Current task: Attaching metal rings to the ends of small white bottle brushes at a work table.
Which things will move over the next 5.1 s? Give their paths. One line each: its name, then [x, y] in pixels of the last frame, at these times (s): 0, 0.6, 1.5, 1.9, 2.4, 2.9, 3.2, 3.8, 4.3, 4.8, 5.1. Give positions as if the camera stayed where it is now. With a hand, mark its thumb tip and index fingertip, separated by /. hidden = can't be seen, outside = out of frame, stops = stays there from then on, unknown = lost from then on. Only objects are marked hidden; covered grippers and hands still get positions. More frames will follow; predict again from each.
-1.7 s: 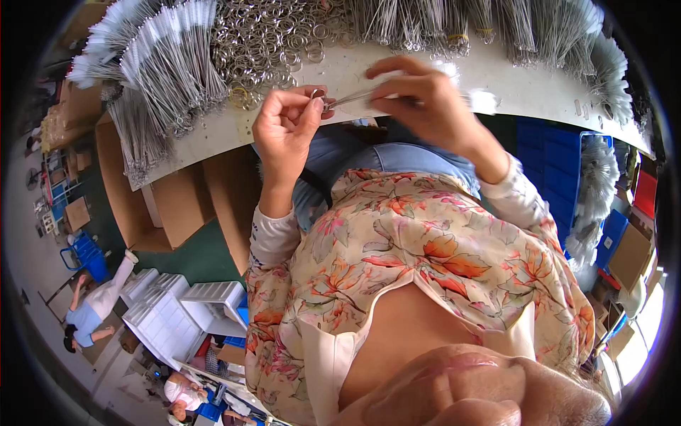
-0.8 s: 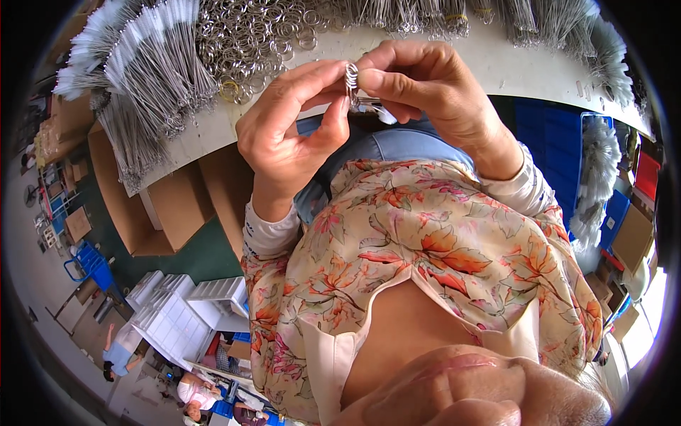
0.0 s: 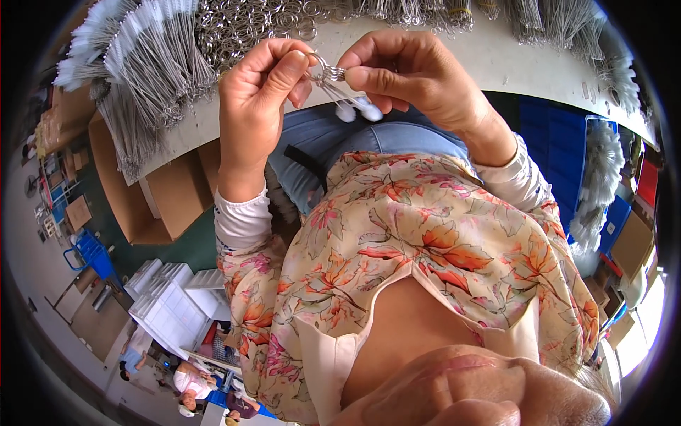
bunch of white bottle brushes: [345, 94] [308, 112] [260, 230] [309, 192] [337, 185] [348, 199] [354, 200] [356, 202] [355, 207] hidden hidden
metal ring: [317, 66] [280, 103] hidden hidden hidden hidden hidden hidden hidden hidden hidden
left hand: [303, 61]/[313, 55] [265, 97]/[275, 86] [249, 199]/[253, 195] [325, 159]/[328, 160] [360, 149]/[359, 149] [368, 169]/[372, 169] [370, 165]/[374, 165] [382, 181]/[383, 183] [363, 171]/[365, 171] [363, 184]/[361, 184] [329, 208]/[327, 212]
right hand: [351, 77]/[342, 73] [302, 99]/[299, 94] [279, 93]/[281, 85] [314, 54]/[323, 52] [393, 7]/[439, 18] [470, 3]/[530, 34] [508, 8]/[574, 57] outside/[606, 65] outside/[607, 58] outside/[598, 43] outside/[573, 14]

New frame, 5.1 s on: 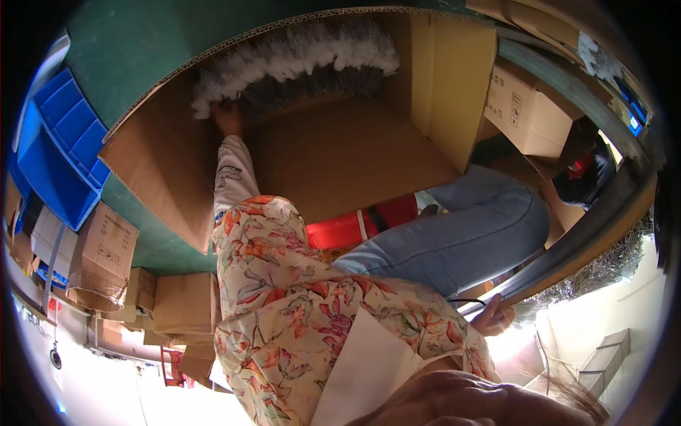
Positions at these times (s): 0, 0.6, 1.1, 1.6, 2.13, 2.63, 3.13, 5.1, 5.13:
left hand: [234, 99]/[224, 96] [242, 96]/[222, 92] [286, 77]/[281, 76] [314, 84]/[315, 80] [633, 200]/[636, 191] [620, 83]/[618, 77] [648, 197]/[648, 187] [614, 266]/[621, 239] [611, 267]/[619, 240]
right hand: [501, 295]/[496, 314] [502, 294]/[497, 316] [493, 277]/[489, 299] [466, 208]/[470, 219] [501, 249]/[508, 245] [541, 253]/[541, 251] [549, 233]/[544, 235] [512, 266]/[516, 263] [512, 266]/[516, 262]

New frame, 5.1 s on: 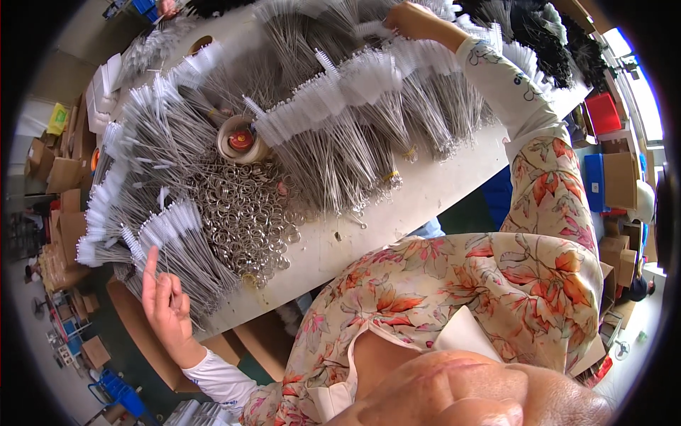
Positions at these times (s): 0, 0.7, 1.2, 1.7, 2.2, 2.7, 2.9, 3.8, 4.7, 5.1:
bunch of white bottle brushes: [145, 265] [225, 227] [244, 212] [305, 256] [339, 267] [447, 176] [434, 199] [339, 249] [294, 267] [290, 271]
metal ring: hidden hidden hidden hidden hidden hidden [278, 187] [286, 254] [281, 263] [273, 260]
left hand: [163, 276]/[153, 249] [254, 243]/[239, 218] [262, 223]/[261, 209] [300, 248]/[294, 247] [333, 294]/[316, 273] [290, 184]/[288, 175] [284, 198]/[277, 195] [274, 264]/[276, 256] [281, 283]/[262, 274] [271, 281]/[261, 264]
right hand: [399, 36]/[391, 29] [179, 135]/[193, 146] [233, 209]/[227, 220] [284, 203]/[273, 213] [331, 280]/[330, 279] [393, 208]/[393, 205] [385, 215]/[383, 214] [307, 285]/[302, 281] [292, 282]/[289, 282] [291, 283]/[288, 276]

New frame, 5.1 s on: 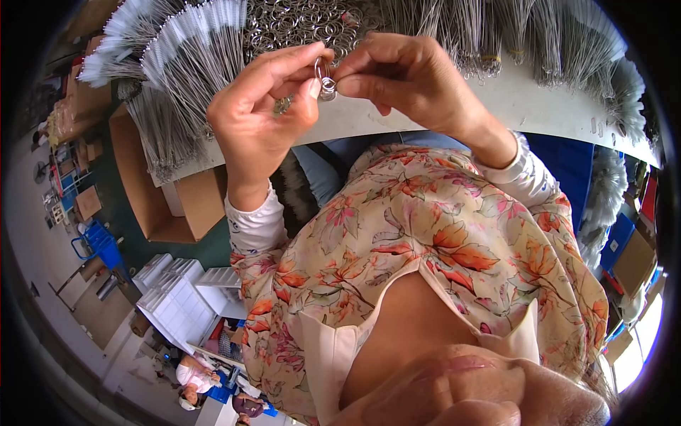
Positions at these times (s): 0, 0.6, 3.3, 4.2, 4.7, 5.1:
bunch of white bottle brushes: [340, 89] [416, 98] stops
metal ring: [321, 72] [343, 109] stops
bunch of white bottle brushes: hidden hidden [179, 33] [384, 63] [465, 151] [547, 129]
left hand: [314, 80]/[314, 45] [191, 62]/[187, 67] [201, 50]/[220, 33] [403, 127]/outside [430, 149]/[430, 133] [431, 123]/[432, 111]
right hand: [343, 88]/[340, 83] outside outside [379, 52]/[368, 59] [428, 127]/[421, 145] [494, 122]/[489, 117]

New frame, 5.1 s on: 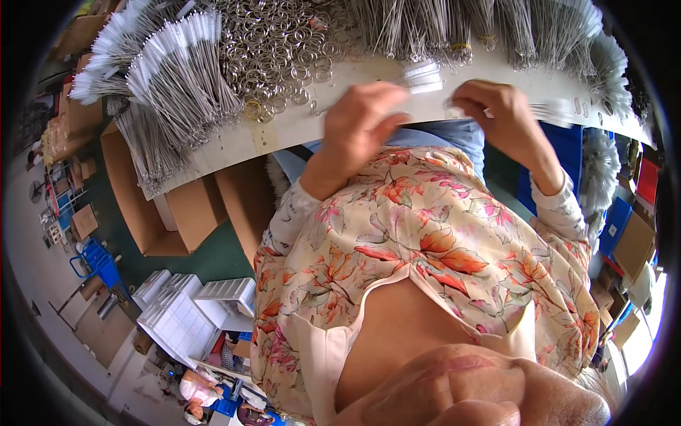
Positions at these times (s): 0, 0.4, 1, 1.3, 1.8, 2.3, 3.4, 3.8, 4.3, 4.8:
bunch of white bottle brushes: [399, 85] [378, 85] [327, 107] [288, 67] [296, 59] [292, 95] [278, 229] hidden hidden hidden
metal ring: [315, 111] [311, 109] [286, 87] [277, 63] [272, 41] [248, 71] hidden hidden hidden hidden
bunch of white bottle brushes: [524, 110] [474, 103] [352, 114] [291, 63] [301, 57] [294, 94] [279, 228] hidden hidden hidden
left hand: [398, 116]/[396, 103] [308, 111]/[304, 110] [283, 98]/[281, 75] [267, 72]/[249, 38] [255, 31]/[258, 18] [220, 73]/[240, 49] [301, 193]/[300, 191] [292, 205]/[293, 200] [81, 62]/[90, 55] [104, 34]/[101, 40]
right hand: [466, 109]/[462, 105] [418, 98]/[413, 95] [317, 101]/[315, 110] [286, 45]/[281, 55] [302, 38]/[293, 35] [282, 70]/[278, 71] [329, 144]/[325, 140] [325, 145]/[321, 142] outside unknown

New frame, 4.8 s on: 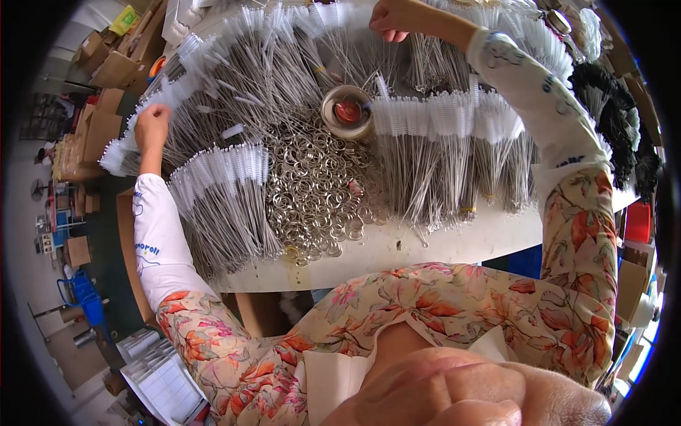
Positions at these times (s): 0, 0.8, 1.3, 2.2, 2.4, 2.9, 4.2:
bunch of white bottle brushes: hidden [216, 76] [144, 44] [225, 271] [226, 265] [231, 273] [428, 270]
left hand: [167, 106]/[162, 109] [238, 78]/[237, 85] [155, 51]/[159, 46] [234, 277]/[245, 267] [233, 274]/[245, 265] [238, 282]/[250, 271] [417, 262]/[422, 262]
right hand: [378, 29]/[387, 34] outside [498, 44]/[506, 44] [418, 18]/[423, 16] [417, 21]/[423, 20] [409, 15]/[422, 14] [441, 222]/[426, 229]

